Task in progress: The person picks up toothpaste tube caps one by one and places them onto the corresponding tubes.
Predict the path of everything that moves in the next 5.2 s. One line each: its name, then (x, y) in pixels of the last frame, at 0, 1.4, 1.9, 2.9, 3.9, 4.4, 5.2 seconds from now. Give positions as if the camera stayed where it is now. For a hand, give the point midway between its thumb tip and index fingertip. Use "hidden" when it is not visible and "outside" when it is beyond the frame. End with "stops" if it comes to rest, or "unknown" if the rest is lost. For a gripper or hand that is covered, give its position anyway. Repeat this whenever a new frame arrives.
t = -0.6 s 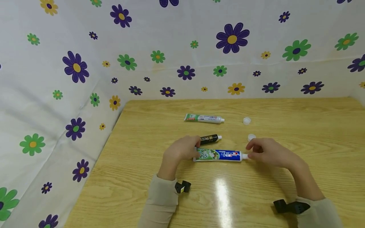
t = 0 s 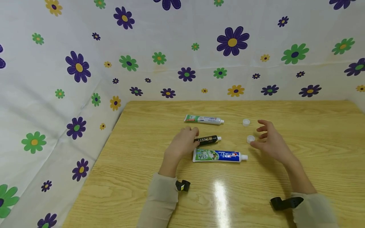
black toothpaste tube: (202, 141) (204, 140) (203, 139) (212, 132) (218, 135) stops
white toothpaste cap: (250, 139) (250, 140) (251, 139) (245, 136) (244, 134) stops
left hand: (193, 138) (197, 139) (197, 137) (206, 132) (211, 134) stops
right hand: (244, 131) (238, 138) (239, 138) (234, 136) (230, 135) stops

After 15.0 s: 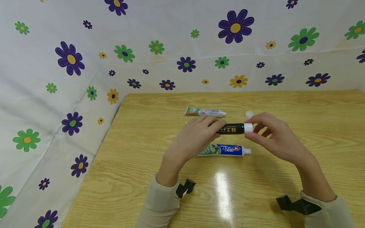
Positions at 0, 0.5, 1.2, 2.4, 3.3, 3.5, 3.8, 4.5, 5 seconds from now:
black toothpaste tube: (223, 129) (224, 129) (224, 128) (229, 113) (224, 114) (224, 113) (224, 113) (224, 113) (229, 112)
white toothpaste cap: (249, 128) (248, 127) (249, 125) (267, 113) (264, 117) (263, 116) (262, 116) (260, 117) (266, 114)
left hand: (215, 129) (215, 129) (215, 128) (195, 112) (189, 110) (189, 111) (190, 110) (191, 110) (194, 110)
right hand: (236, 129) (236, 126) (237, 126) (252, 113) (249, 116) (252, 116) (251, 116) (250, 117) (256, 114)

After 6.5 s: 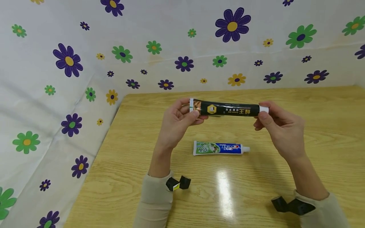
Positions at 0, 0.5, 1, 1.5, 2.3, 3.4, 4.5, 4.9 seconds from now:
black toothpaste tube: (226, 109) (221, 112) (221, 119) (219, 124) (218, 128) (218, 131) stops
white toothpaste cap: (264, 111) (253, 113) (249, 120) (245, 125) (242, 129) stops
left hand: (192, 108) (190, 110) (190, 121) (190, 124) (191, 123) (192, 125) (188, 116) (188, 107)
right hand: (248, 110) (242, 112) (239, 120) (235, 126) (233, 129) (235, 126) (246, 118) (244, 112)

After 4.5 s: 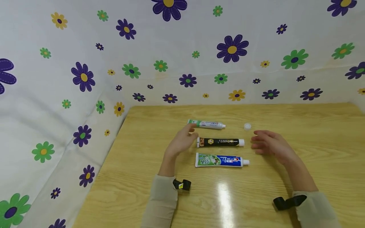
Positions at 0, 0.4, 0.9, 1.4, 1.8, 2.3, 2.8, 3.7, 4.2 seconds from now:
white and green toothpaste tube: (207, 125) (207, 125) (208, 125) (208, 125) (208, 124) (207, 120) (207, 120) (211, 123) (215, 126)
left hand: (191, 127) (191, 119) (201, 123) (202, 124) (202, 124) (201, 119) (200, 119) (204, 123) (207, 125)
right hand: (245, 130) (243, 125) (240, 124) (238, 125) (236, 126) (237, 126) (238, 123) (238, 124) (233, 127)

